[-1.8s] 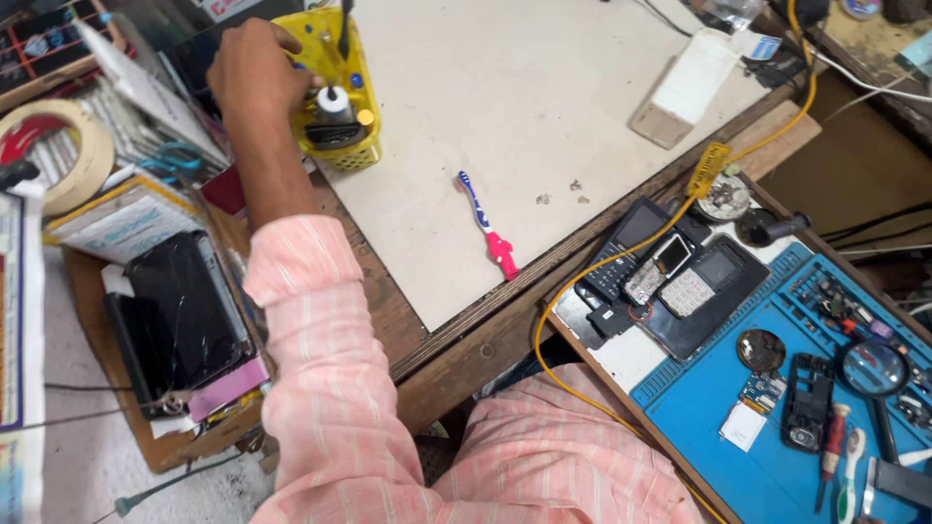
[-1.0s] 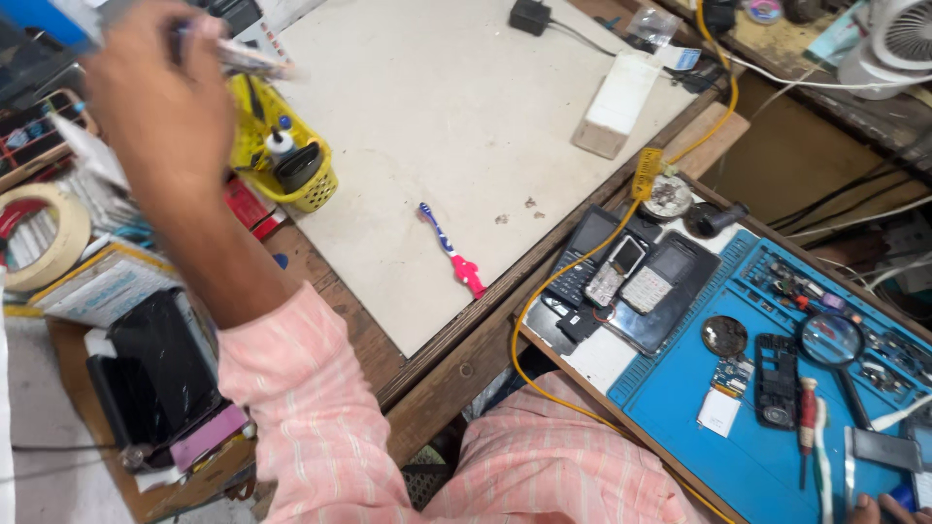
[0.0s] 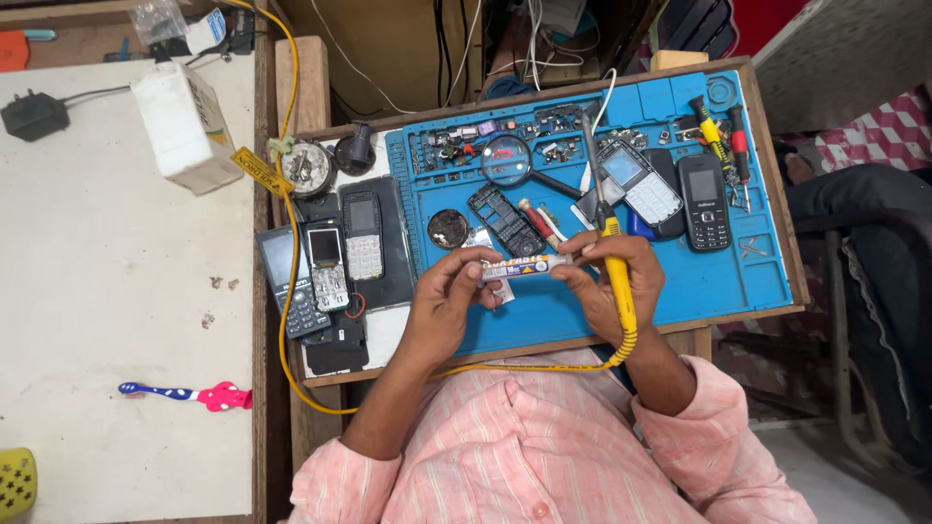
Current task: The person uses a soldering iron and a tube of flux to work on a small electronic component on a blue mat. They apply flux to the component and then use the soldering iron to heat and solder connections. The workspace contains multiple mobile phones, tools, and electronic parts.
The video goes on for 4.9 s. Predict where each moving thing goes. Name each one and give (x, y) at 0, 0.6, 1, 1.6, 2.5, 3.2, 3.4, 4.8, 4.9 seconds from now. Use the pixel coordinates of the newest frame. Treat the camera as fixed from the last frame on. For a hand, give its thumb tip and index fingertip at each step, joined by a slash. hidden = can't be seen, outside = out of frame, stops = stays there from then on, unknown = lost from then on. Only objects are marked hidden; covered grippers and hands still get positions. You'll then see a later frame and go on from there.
flux syringe tube: (521, 266) (513, 289) (482, 300) (464, 301) (506, 276) (535, 291) stops
yellow soldering iron: (615, 259) (600, 292) (614, 296) (687, 266) (645, 280) (605, 281) (591, 284) (588, 293) (584, 292)
blue tube cap: hidden hidden hidden hidden (454, 282) (496, 285) stops
small clear nozzle cap: (565, 261) (553, 287) hidden hidden hidden (660, 263) stops
left hand: (479, 267)/(499, 259) (474, 263)/(491, 300) (447, 258)/(464, 299) (446, 259)/(460, 297) (475, 282)/(484, 279) (509, 301)/(509, 263) (504, 291)/(510, 259) (506, 287)/(505, 269) (500, 285)/(503, 268)
right hand: (558, 272)/(593, 247) (540, 294)/(571, 286) (570, 293)/(586, 287) (646, 267)/(666, 256) (582, 290)/(621, 272) (549, 314)/(593, 280) (531, 318)/(578, 285) (541, 304)/(575, 293) (534, 308)/(567, 295)

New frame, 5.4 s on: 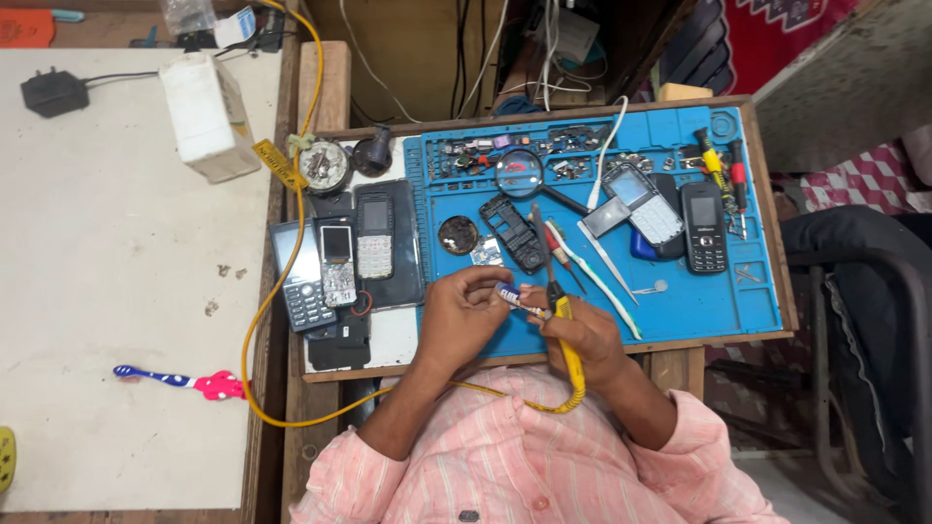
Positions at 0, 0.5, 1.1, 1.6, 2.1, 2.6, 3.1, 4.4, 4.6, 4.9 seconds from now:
flux syringe tube: (521, 301) (511, 301) (546, 304) (664, 267) (702, 267) (698, 266) (703, 271) (667, 281) stops
yellow soldering iron: (564, 320) (549, 326) (605, 307) (719, 281) (756, 285) (754, 285) (755, 283) (737, 295) stops
blue tube cap: (499, 290) (492, 290) (474, 306) (439, 293) hidden hidden hidden hidden hidden hidden
black magnifying glass: (518, 173) (518, 173) (518, 173) (518, 173) (518, 173) (511, 160) (560, 197) (588, 250) stops
left hand: (502, 297)/(509, 277) (500, 299)/(506, 282) (469, 310)/(481, 295) (459, 308)/(467, 291) (545, 229)/(560, 216) (558, 197)/(558, 198) (618, 249)/(661, 231) (613, 267)/(623, 249) stops
right hand: (537, 321)/(545, 323) (531, 341)/(533, 332) (559, 313)/(596, 300) (669, 275)/(715, 275) (711, 275)/(755, 280) (707, 277)/(752, 281) (722, 279)/(756, 274) (660, 293)/(729, 289) stops

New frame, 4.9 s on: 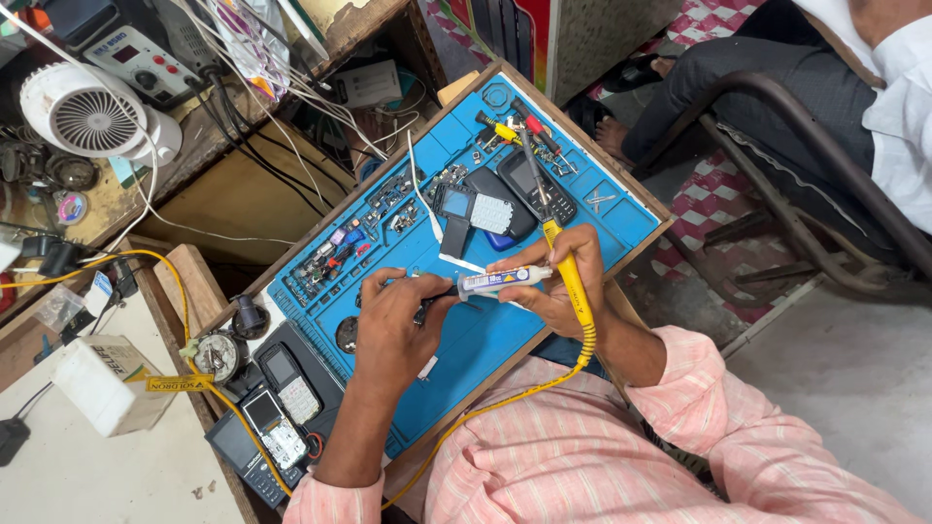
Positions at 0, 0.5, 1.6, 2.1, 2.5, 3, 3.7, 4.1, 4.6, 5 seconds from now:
flux syringe tube: (502, 279) (498, 281) (487, 279) (482, 274) (525, 240) (506, 261) (355, 334) (334, 362) (320, 367) (323, 366)
yellow soldering iron: (562, 255) (555, 254) (541, 248) (539, 247) (586, 221) (563, 238) (528, 275) (524, 266) (546, 258) (542, 260)
black magnifying glass: (428, 294) (424, 296) (412, 303) (408, 297) (371, 225) (366, 237) stops
left hand: (456, 298)/(444, 287) (451, 297)/(438, 284) (441, 304)/(430, 285) (438, 297)/(426, 278) (422, 241)/(426, 238) (460, 298)/(445, 230) (346, 355)/(335, 329) (331, 374)/(319, 359) (315, 379)/(302, 369) (326, 374)/(312, 364)
right hand: (506, 291)/(553, 254) (498, 294)/(547, 254) (487, 293)/(532, 247) (481, 284)/(529, 243) (520, 254)/(581, 219) (505, 277)/(554, 237) (517, 357)/(520, 261) (549, 322)/(523, 253) (564, 311)/(548, 248) (552, 310)/(542, 254)

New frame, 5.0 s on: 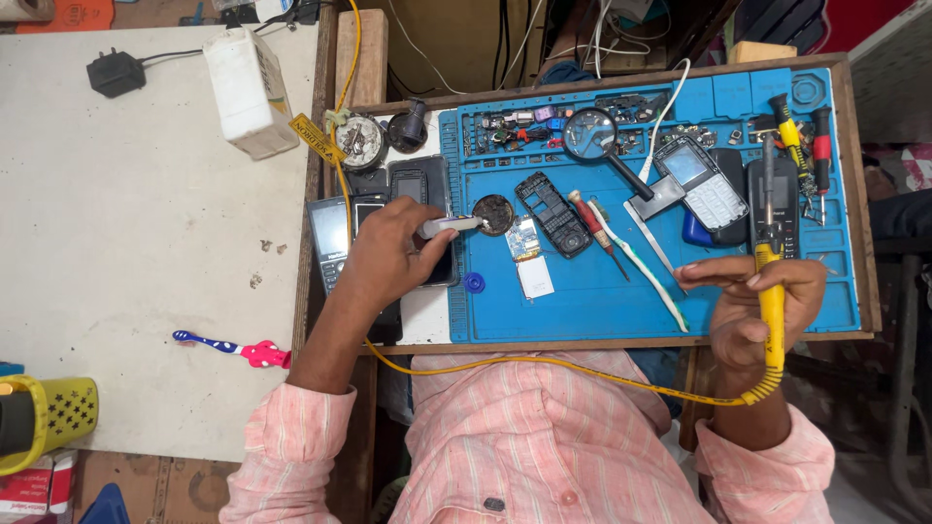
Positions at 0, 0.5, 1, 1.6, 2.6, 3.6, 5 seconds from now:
flux syringe tube: (451, 226) (473, 223) (372, 218) (356, 255) (420, 265) (518, 256) (554, 269)
yellow soldering iron: (770, 279) (764, 284) (725, 271) (783, 263) (762, 287) (759, 278) (687, 256)
left hand: (451, 235)/(442, 217) (468, 259)/(474, 234) (339, 210)/(364, 213) (361, 261)/(347, 239) (419, 277)/(399, 268) (510, 272)/(512, 238) (540, 287)/(551, 260)
right hand: (753, 334)/(762, 271) (743, 320)/(755, 272) (767, 308)/(754, 253) (803, 278)/(779, 250) (712, 273)/(733, 286) (677, 269)/(733, 272) (616, 272)/(661, 262)

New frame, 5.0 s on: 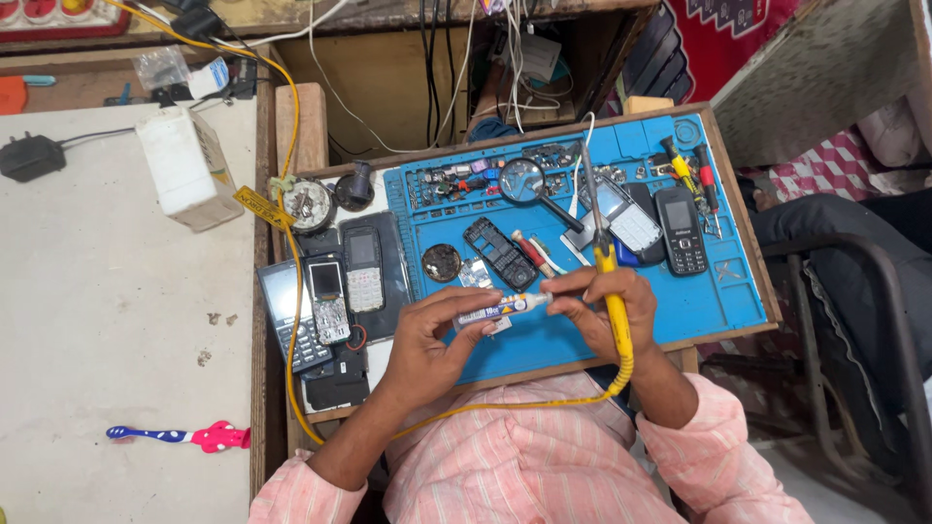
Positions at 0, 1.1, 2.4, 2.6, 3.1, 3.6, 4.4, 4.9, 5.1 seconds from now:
flux syringe tube: (501, 307) (530, 312) (373, 337) (337, 344) (337, 335) (341, 328) (330, 334) (323, 339) (323, 339)
yellow soldering iron: (610, 284) (590, 293) (660, 286) (654, 273) (630, 284) (643, 285) (634, 284) (663, 275) (652, 283)
blue tube cap: (436, 317) (436, 317) (436, 317) (436, 317) (436, 317) (436, 317) (436, 317) (436, 317) (415, 323)
metal tweezers: (577, 253) (577, 253) (605, 288) (632, 287) (576, 277) (587, 280) (606, 283) (621, 298) (618, 287)
left hand: (490, 325)/(497, 300) (482, 326)/(486, 300) (369, 351)/(364, 326) (343, 338)/(335, 323) (354, 345)/(334, 321) (354, 345)/(339, 306) (422, 349)/(416, 309) (427, 343)/(422, 319) (433, 339)/(431, 317)
right hand: (554, 305)/(590, 291) (543, 312)/(567, 303) (599, 299)/(631, 287) (600, 292)/(635, 277) (582, 279)/(612, 283) (604, 286)/(624, 287) (598, 290)/(611, 288) (608, 279)/(641, 273) (597, 283)/(625, 279)

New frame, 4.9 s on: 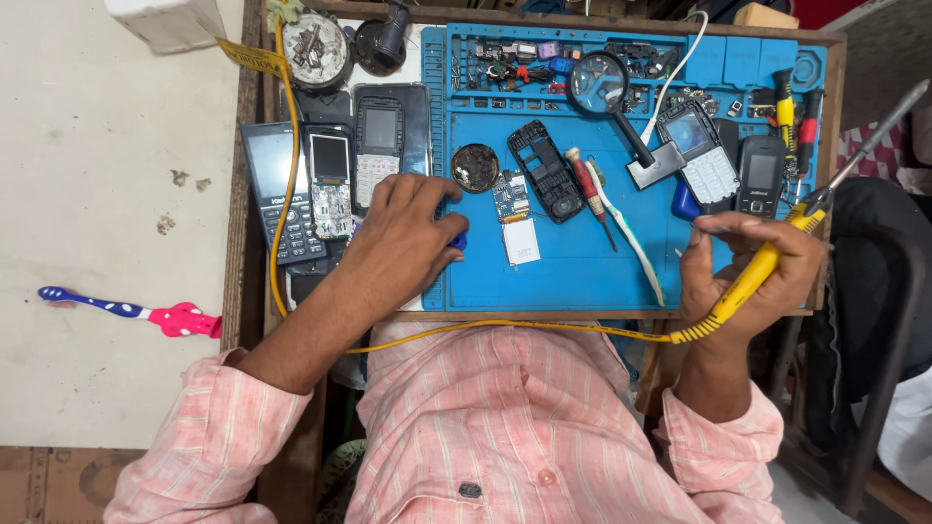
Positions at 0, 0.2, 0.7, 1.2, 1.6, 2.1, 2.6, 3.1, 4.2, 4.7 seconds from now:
yellow soldering iron: (779, 245) (768, 253) (675, 257) (699, 253) (713, 245) (670, 248) (666, 246) (665, 245) (716, 247) (750, 263)
blue tube cap: (459, 240) (468, 243) (486, 246) (454, 238) (454, 238) (454, 238) (454, 238) (454, 238) (454, 238) hidden
small round dark tin: (475, 167) (475, 167) (475, 167) (476, 171) (512, 194) (538, 230) (538, 229) (540, 230) (464, 160) (452, 148)
metal tweezers: (684, 253) (689, 240) (619, 263) (640, 254) (654, 249) (613, 251) (608, 250) (608, 251) (660, 239) (697, 252)
left hand: (460, 262)/(459, 233) (470, 259)/(472, 233) (489, 269)/(491, 233) (472, 218)/(479, 136) (502, 233)/(514, 140) (531, 266)/(545, 159) (532, 265)/(544, 158) (532, 265)/(544, 158) (463, 194)/(470, 115) (515, 215)/(550, 217)
right hand: (700, 233)/(750, 236) (690, 237)/(733, 240) (612, 263)/(655, 254) (640, 255)/(674, 250) (653, 256)/(691, 247) (610, 255)/(647, 248) (606, 253)/(642, 246) (606, 253)/(642, 245) (679, 249)/(707, 239) (710, 261)/(737, 257)

